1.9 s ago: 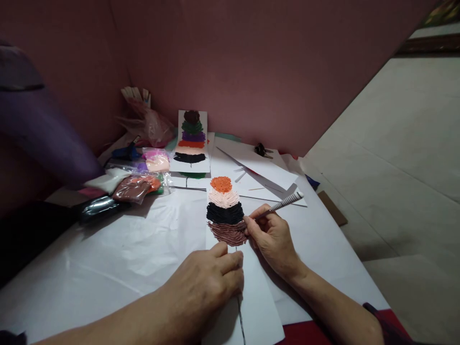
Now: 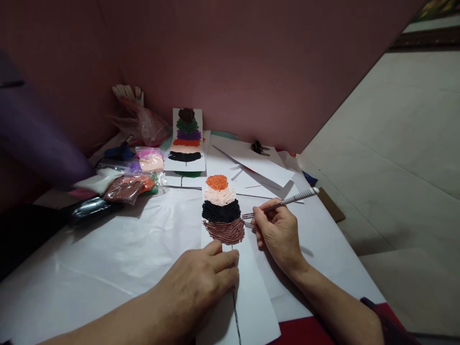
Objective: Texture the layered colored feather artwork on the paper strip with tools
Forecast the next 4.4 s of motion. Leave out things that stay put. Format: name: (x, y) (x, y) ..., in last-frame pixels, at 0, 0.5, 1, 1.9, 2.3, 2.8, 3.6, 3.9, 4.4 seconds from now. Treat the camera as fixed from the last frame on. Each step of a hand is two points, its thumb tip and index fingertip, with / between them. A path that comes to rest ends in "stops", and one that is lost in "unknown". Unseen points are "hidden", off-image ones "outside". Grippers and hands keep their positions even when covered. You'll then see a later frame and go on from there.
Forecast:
metal fork with striped white handle: (280, 203) (276, 218) (272, 218) (278, 214) (288, 213) (278, 213) (287, 212) (279, 209) (279, 207)
right hand: (253, 206)/(261, 212) (247, 224)/(254, 233) (243, 225)/(248, 233) (254, 221)/(259, 227) (259, 217)/(266, 225) (251, 220)/(256, 228) (257, 214)/(263, 220) (251, 212)/(255, 218) (254, 209)/(257, 216)

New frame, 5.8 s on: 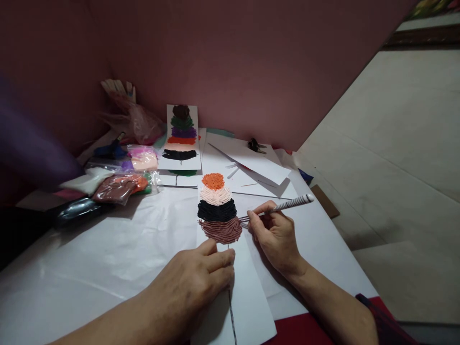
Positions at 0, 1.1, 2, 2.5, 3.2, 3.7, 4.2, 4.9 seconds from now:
metal fork with striped white handle: (275, 208) (275, 208) (282, 208) (271, 221) (268, 219) (272, 218) (280, 215) (274, 214)
right hand: (249, 212)/(254, 219) (251, 212)/(255, 219) (256, 211)/(262, 219) (243, 230)/(250, 240) (242, 228)/(248, 237) (248, 226)/(254, 236) (256, 221)/(262, 232) (245, 220)/(252, 228)

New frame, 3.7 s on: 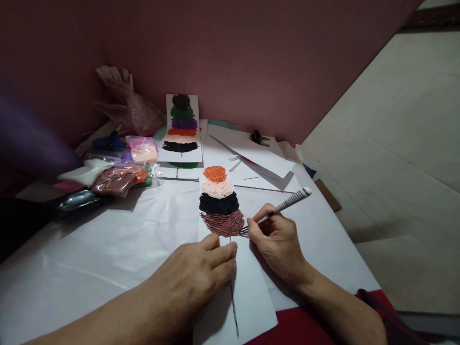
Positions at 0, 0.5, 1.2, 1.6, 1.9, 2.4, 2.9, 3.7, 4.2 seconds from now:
metal fork with striped white handle: (275, 211) (283, 208) (278, 207) (279, 208) (285, 210) (312, 226) (209, 298) (191, 208) (194, 208)
left hand: (225, 270)/(227, 282) (227, 271)/(230, 280) (225, 269)/(228, 279) (225, 271)/(230, 276) (228, 273)/(233, 277) (201, 228)/(205, 229) (231, 283)/(231, 287) (205, 207)/(207, 203) (211, 208)/(212, 205)
right hand: (250, 219)/(256, 229) (259, 214)/(265, 225) (247, 213)/(255, 222) (248, 212)/(256, 221) (251, 210)/(253, 217) (272, 215)/(268, 222) (235, 274)/(231, 286) (244, 224)/(256, 247) (233, 239)/(262, 258)

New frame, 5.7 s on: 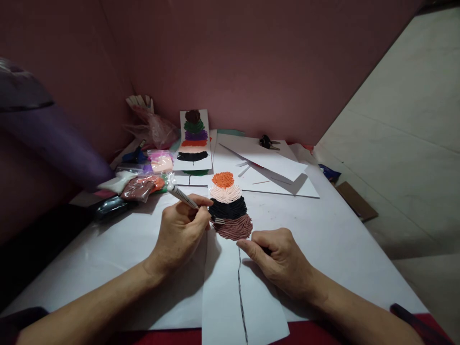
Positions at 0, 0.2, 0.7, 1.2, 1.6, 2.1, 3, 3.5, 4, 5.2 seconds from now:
metal fork with striped white handle: (196, 206) (195, 206) (192, 203) (191, 203) (192, 203) (184, 202) (190, 207) (193, 212) (195, 213) (198, 216)
left hand: (209, 208)/(213, 206) (207, 207)/(211, 205) (202, 205)/(206, 205) (199, 205)/(205, 204) (198, 207)/(206, 203) (191, 201)/(200, 199) (195, 207)/(206, 206) (196, 208)/(207, 207) (196, 211)/(208, 209) (199, 213)/(210, 212)

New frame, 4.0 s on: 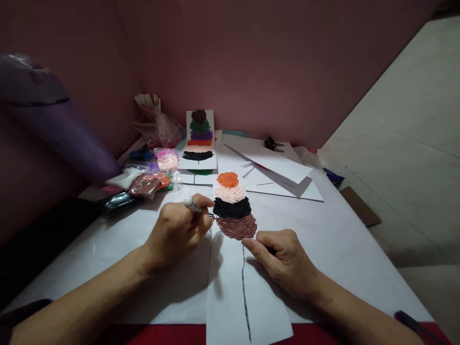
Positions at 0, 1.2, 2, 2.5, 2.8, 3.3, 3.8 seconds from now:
metal fork with striped white handle: (202, 211) (205, 214) (201, 211) (197, 204) (197, 201) stops
left hand: (203, 209)/(215, 208) (205, 211)/(216, 211) (205, 210)/(214, 210) (202, 203)/(211, 204) (203, 201)/(210, 202) (203, 199)/(209, 199) (200, 199)/(208, 200)

